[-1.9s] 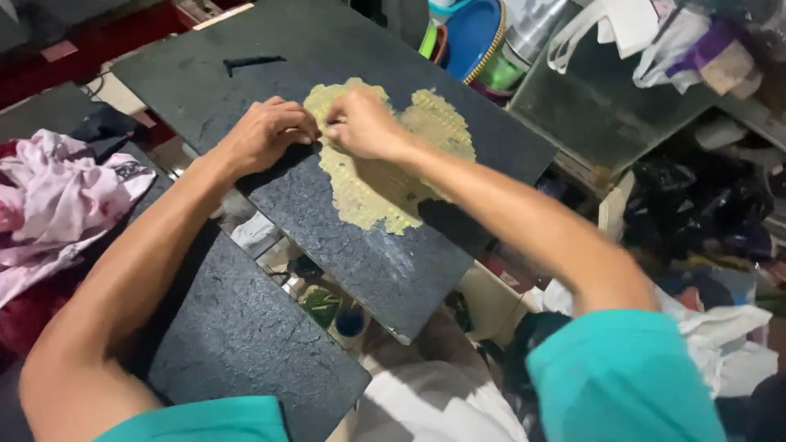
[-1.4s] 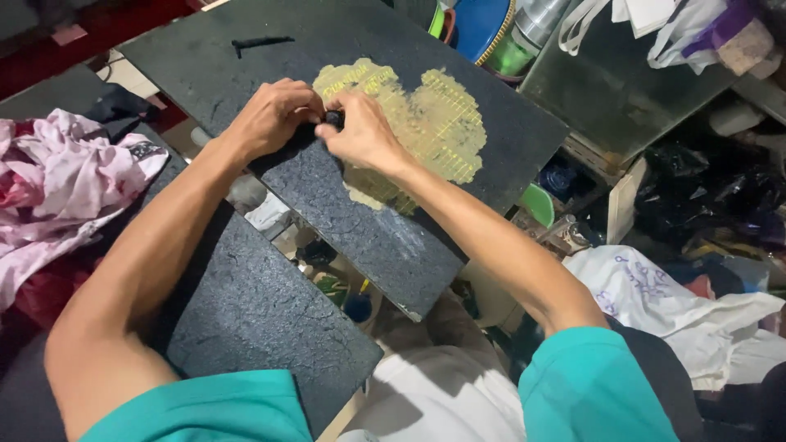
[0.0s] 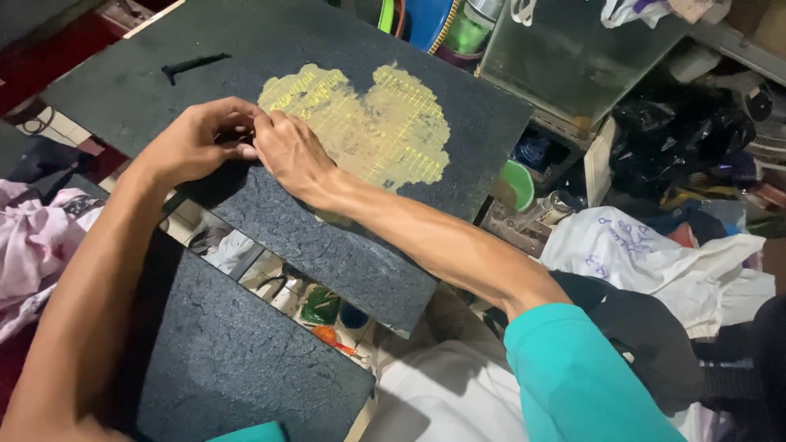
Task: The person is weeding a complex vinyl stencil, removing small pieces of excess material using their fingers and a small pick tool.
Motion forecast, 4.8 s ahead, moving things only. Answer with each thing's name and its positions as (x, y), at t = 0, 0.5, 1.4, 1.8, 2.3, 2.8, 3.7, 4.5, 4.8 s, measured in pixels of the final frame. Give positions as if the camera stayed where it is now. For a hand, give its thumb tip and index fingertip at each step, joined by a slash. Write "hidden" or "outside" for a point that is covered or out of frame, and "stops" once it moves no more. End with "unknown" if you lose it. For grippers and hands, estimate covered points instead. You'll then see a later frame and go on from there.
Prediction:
left hand: (260, 154)/(272, 122) (259, 149)/(269, 113) (271, 155)/(268, 116) (274, 157)/(278, 116) (275, 156)/(285, 148) (265, 154)/(280, 154) (273, 166)/(279, 142) (278, 164)/(274, 162) (274, 157)/(274, 164)
right hand: (256, 142)/(258, 127) (255, 145)/(255, 134) (262, 128)/(269, 145) (285, 118)/(290, 119) (299, 104)/(303, 114) (302, 114)/(302, 122) (299, 114)/(292, 117) stops

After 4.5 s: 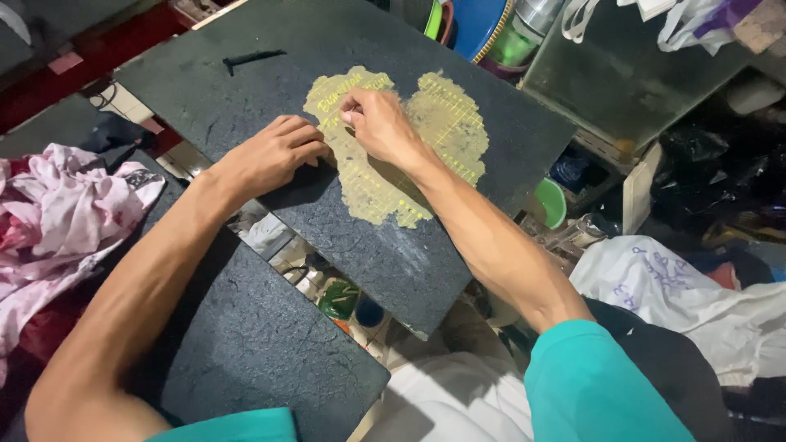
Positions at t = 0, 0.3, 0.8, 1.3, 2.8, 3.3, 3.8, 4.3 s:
small black lump: hidden hidden hidden hidden (342, 113) (309, 137) (306, 142) (296, 143)
left hand: (322, 157)/(318, 155) (320, 150)/(318, 157) (309, 142)/(326, 139) (312, 148)/(324, 140) (307, 154)/(320, 158) (314, 150)/(302, 137) (284, 110)/(283, 112) (285, 108)/(285, 117)
right hand: (343, 116)/(341, 114) (343, 117)/(340, 114) (345, 104)/(343, 112) (338, 113)/(336, 117) (332, 118)/(323, 109) (306, 174)/(295, 120) (293, 164)/(302, 137) (294, 154)/(301, 144)

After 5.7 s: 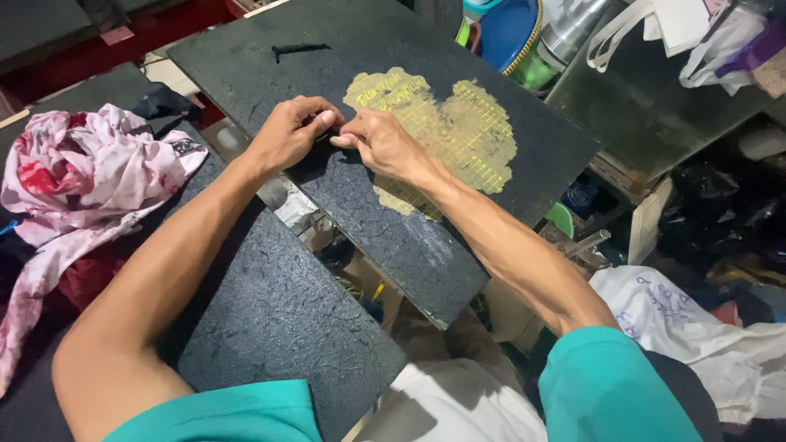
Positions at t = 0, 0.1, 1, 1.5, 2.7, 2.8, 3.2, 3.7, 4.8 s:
left hand: (336, 111)/(343, 117) (335, 111)/(344, 117) (338, 126)/(345, 125) (340, 146)/(343, 140) (340, 139)/(345, 125) (338, 138)/(344, 123) (337, 136)/(344, 121) (335, 135)/(346, 122) (336, 137)/(347, 128)
right hand: (338, 140)/(339, 145) (337, 139)/(340, 146) (341, 138)/(350, 150) (346, 140)/(349, 149) (348, 155)/(350, 131) (347, 159)/(343, 128) (345, 153)/(351, 144) (349, 155)/(353, 140) (354, 151)/(353, 153)

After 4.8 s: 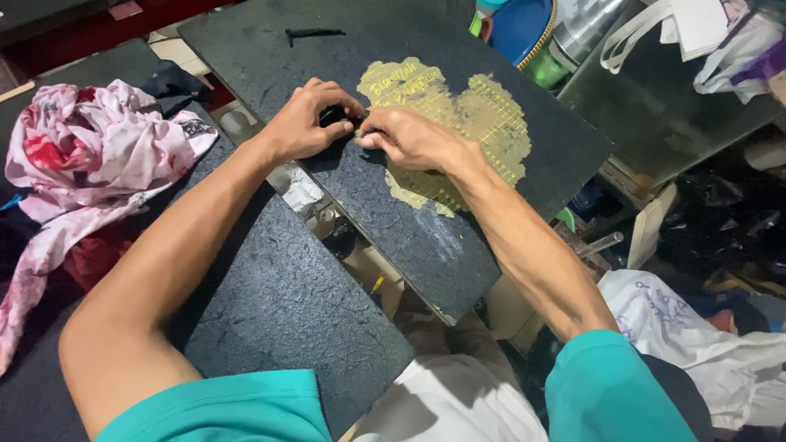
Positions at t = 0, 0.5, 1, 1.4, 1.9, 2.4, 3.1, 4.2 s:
small black lump: hidden hidden hidden hidden hidden (376, 134) (375, 137) (528, 138)
left hand: (350, 127)/(362, 118) (353, 129)/(360, 125) (361, 148)/(364, 134) (360, 142)/(363, 127) (358, 132)/(366, 119) (356, 130)/(365, 119) (355, 133)/(366, 121) (372, 148)/(372, 153)
right hand: (368, 142)/(366, 144) (374, 142)/(365, 141) (368, 139)/(366, 147) (376, 137)/(368, 135) (356, 147)/(370, 138) (374, 144)/(374, 130) (371, 145)/(368, 144) (574, 163)/(493, 152)

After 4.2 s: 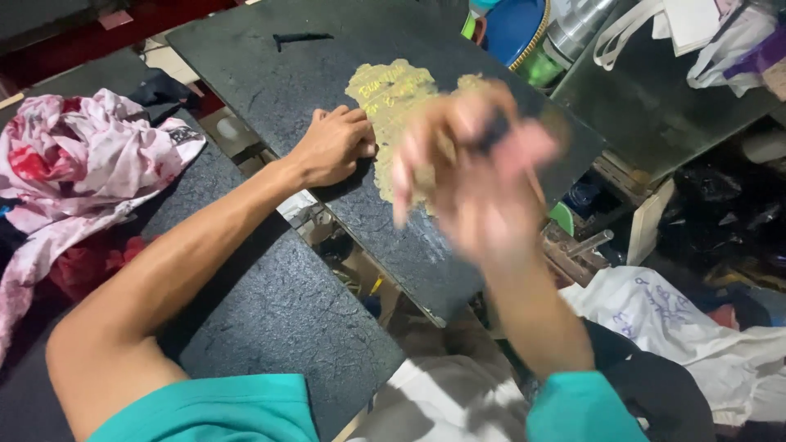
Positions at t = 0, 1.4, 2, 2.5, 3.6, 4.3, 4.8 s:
small black lump: (491, 129) (534, 391) (492, 332) (404, 123) (375, 149) hidden hidden
left hand: (361, 147)/(361, 152) (358, 151)/(359, 158) (362, 142)/(364, 157) (360, 151)/(361, 157) (362, 147)/(360, 153) (332, 102)/(328, 98) (345, 148)/(357, 143)
right hand: (537, 152)/(458, 143) (580, 377)/(531, 430) (523, 328)/(465, 322) (396, 108)/(397, 100) (364, 168)/(362, 141) (354, 154)/(362, 143) (353, 153)/(364, 151)

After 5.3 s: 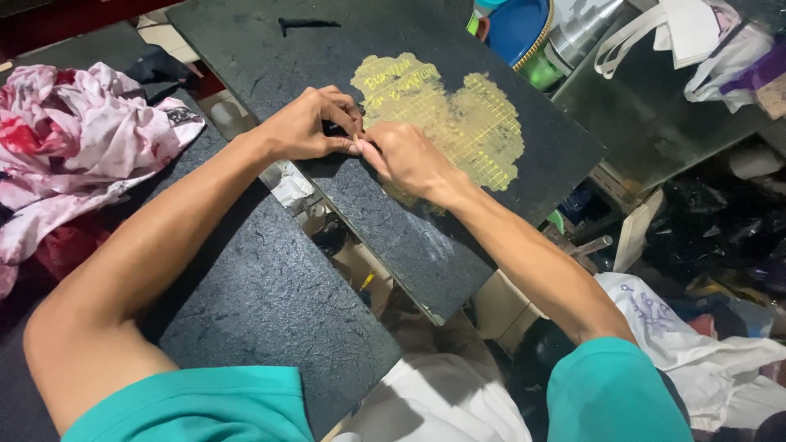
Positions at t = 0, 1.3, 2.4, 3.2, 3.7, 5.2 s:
small black lump: hidden hidden hidden hidden (377, 117) (413, 95)
left hand: (362, 153)/(363, 145) (355, 111)/(357, 109) (355, 159)/(358, 148) (362, 154)/(357, 152) (338, 83)/(338, 87) (382, 103)/(404, 86)
right hand: (361, 150)/(368, 153) (354, 151)/(375, 151) (356, 140)/(371, 162) (358, 136)/(370, 161) (373, 98)/(378, 122) (392, 94)/(404, 71)

